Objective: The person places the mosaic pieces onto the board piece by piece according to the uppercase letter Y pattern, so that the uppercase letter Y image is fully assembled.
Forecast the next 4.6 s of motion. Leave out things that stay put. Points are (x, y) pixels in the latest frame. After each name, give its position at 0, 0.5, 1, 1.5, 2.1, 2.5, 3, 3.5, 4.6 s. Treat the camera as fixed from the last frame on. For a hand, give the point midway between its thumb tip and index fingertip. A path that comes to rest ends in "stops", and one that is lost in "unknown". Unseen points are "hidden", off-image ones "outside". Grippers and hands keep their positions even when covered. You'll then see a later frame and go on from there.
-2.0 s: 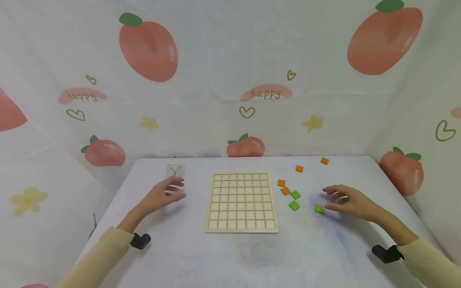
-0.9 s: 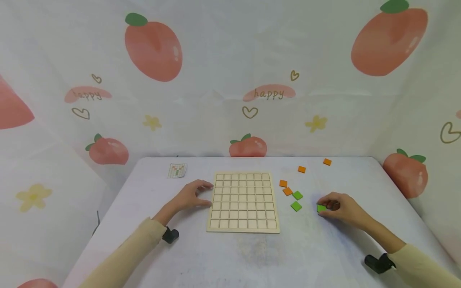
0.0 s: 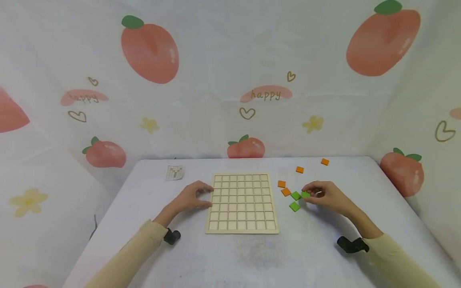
green square mosaic tile: (305, 194) (291, 193) (282, 194) (266, 198) (252, 207) (246, 211) (242, 213) stops
right hand: (303, 198) (289, 196) (279, 198) (263, 202) (249, 209) (243, 213) (237, 216) (237, 218) (241, 216)

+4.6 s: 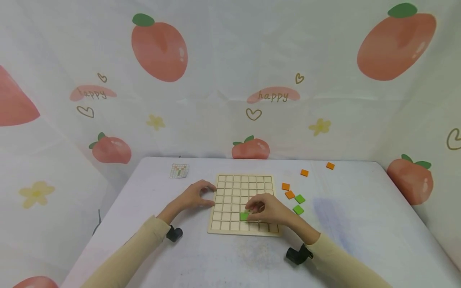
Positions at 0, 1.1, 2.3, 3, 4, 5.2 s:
green square mosaic tile: (298, 210) (298, 210) (299, 211) (298, 210) (288, 202) (255, 203)
right hand: (245, 217) (299, 208) (298, 214) (298, 214) (287, 205) (253, 206)

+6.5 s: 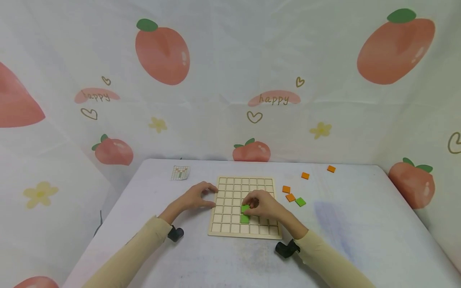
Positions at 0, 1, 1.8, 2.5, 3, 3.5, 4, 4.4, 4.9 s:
right hand: (241, 212) (240, 213) (259, 207) (290, 205) (301, 202) (298, 204) (298, 206) stops

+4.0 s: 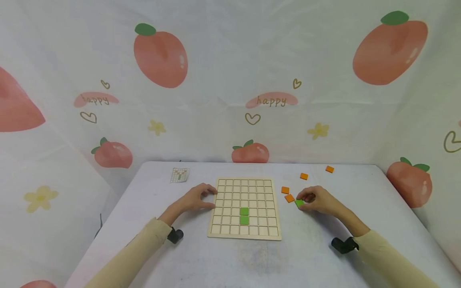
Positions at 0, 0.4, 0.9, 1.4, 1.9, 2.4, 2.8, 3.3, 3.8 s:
green square mosaic tile: (300, 202) (300, 203) (301, 204) (301, 204) (296, 202) (281, 199) (268, 198) (254, 200) (245, 201)
right hand: (297, 207) (298, 206) (299, 207) (299, 207) (295, 205) (280, 202) (265, 201) (251, 202) (242, 204)

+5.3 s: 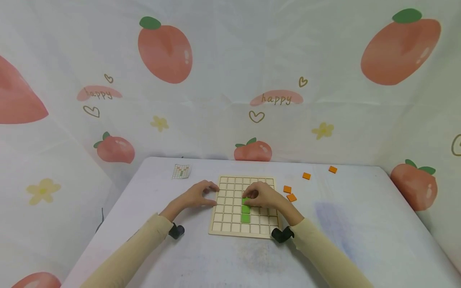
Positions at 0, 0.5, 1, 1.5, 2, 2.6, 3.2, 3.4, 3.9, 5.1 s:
right hand: (241, 203) (241, 203) (247, 199) (271, 197) (285, 199) (290, 201) (288, 201) (289, 201) (290, 201) (285, 195)

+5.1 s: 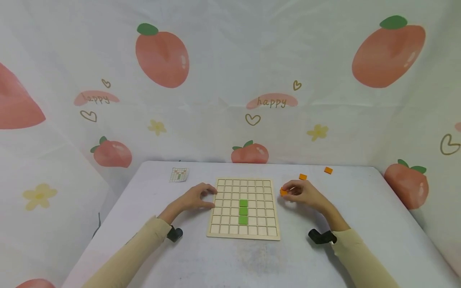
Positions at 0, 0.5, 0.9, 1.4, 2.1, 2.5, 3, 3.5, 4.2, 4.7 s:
orange square mosaic tile: (284, 193) (268, 191) (257, 191) (245, 190) (232, 186) (229, 187) stops
right hand: (282, 196) (266, 194) (253, 194) (241, 193) (227, 189) (224, 189) (223, 190) (224, 190) (237, 186) (255, 186)

